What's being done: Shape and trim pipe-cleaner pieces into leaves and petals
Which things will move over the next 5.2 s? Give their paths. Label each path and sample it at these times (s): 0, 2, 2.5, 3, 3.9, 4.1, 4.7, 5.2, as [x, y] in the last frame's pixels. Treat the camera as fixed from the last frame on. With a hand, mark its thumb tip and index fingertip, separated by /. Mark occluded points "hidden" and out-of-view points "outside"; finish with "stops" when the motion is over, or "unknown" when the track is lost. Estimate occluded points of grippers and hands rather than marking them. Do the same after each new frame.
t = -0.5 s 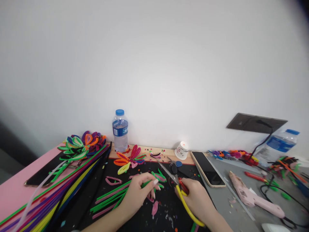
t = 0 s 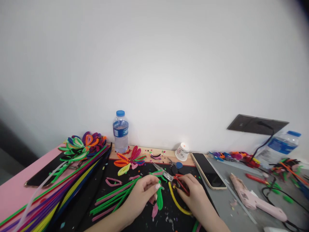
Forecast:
green pipe-cleaner leaf: [160, 198] hidden hidden hidden [148, 163] stops
pair of green pipe cleaners: [117, 195] [117, 195] [117, 195] [117, 195] [117, 191] [119, 190] [119, 190] [124, 173]

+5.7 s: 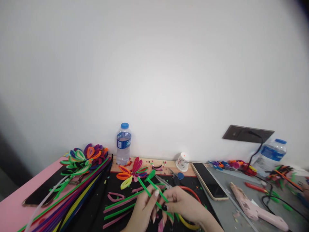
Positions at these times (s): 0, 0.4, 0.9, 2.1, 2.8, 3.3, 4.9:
pair of green pipe cleaners: [154, 195] [154, 194] [149, 192] [146, 192] [147, 193] [150, 189] [163, 207]
left hand: [158, 190]/[159, 199] [154, 183]/[156, 196] [152, 181]/[153, 191] [162, 190]/[159, 204] [161, 193]/[160, 203] [150, 180]/[151, 189] [166, 213]/[155, 230]
right hand: [162, 208]/[159, 212] [168, 189]/[164, 188] [166, 197]/[168, 203] [166, 197]/[165, 205] [162, 195]/[165, 198] [164, 192]/[169, 195] [164, 192]/[165, 199]

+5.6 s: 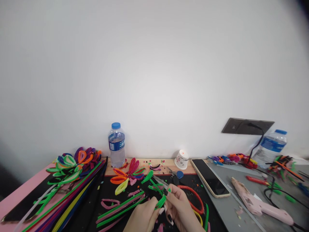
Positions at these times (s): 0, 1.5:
pair of green pipe cleaners: [162, 200] [155, 198]
left hand: [159, 206]/[157, 217] [153, 193]/[155, 202]
right hand: [166, 189]/[169, 197] [162, 197]/[164, 202]

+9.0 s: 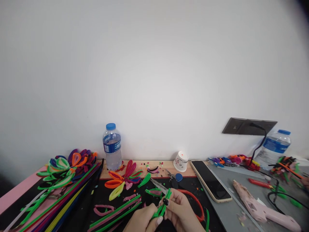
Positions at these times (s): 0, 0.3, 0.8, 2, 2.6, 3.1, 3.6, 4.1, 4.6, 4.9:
pair of green pipe cleaners: [163, 206] [163, 205] [163, 204] [164, 203] [162, 203] [158, 202] [157, 201] [166, 213] [165, 218] [164, 219]
right hand: [166, 202]/[167, 203] [167, 198]/[169, 200] [166, 201]/[169, 202] [163, 207]/[162, 203] [162, 204]/[162, 206] [161, 205]/[157, 209] [162, 205]/[154, 207] [162, 210]/[163, 213] [158, 225]/[162, 218] [161, 229]/[164, 214]

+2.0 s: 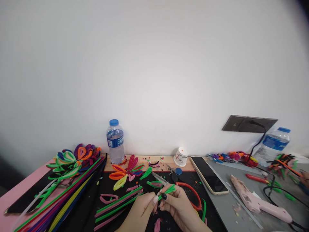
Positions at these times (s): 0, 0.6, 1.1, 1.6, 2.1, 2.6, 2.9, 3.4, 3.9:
pair of green pipe cleaners: [165, 193] [163, 193] [159, 193] [157, 191] [166, 202] [165, 206] [164, 207] [165, 211] [163, 208]
left hand: [158, 195]/[153, 212] [155, 191]/[150, 207] [151, 188]/[146, 203] [149, 185]/[146, 202] [159, 195]/[152, 212] [160, 198]/[153, 217] [160, 196]/[154, 210] [162, 198]/[154, 211] [162, 198]/[154, 212]
right hand: [163, 196]/[162, 193] [163, 194]/[162, 196] [162, 194]/[158, 198] [163, 194]/[155, 196] [163, 199]/[163, 202] [159, 212]/[162, 206] [161, 215]/[164, 202] [159, 211]/[163, 207] [155, 208]/[162, 211]

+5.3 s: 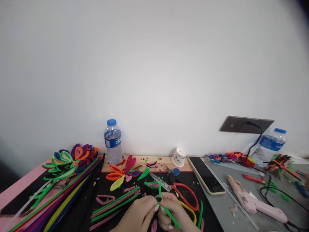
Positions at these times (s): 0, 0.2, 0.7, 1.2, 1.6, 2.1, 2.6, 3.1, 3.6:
pair of green pipe cleaners: [161, 202] [159, 201] [161, 201] [161, 199] [158, 195] [154, 192] [149, 188] [147, 189] [147, 191]
left hand: [156, 205]/[152, 218] [156, 202]/[152, 215] [157, 200]/[152, 211] [159, 204]/[154, 215] [161, 209]/[158, 223] [156, 195]/[155, 212] [154, 191]/[150, 205] [152, 189]/[152, 194] [155, 191]/[149, 199]
right hand: [159, 200]/[162, 205] [160, 194]/[164, 204] [162, 203]/[159, 203] [160, 203]/[162, 214] [156, 206]/[164, 214] [165, 189]/[162, 194] [152, 205]/[155, 206] [153, 203]/[152, 207] [153, 202]/[156, 210]

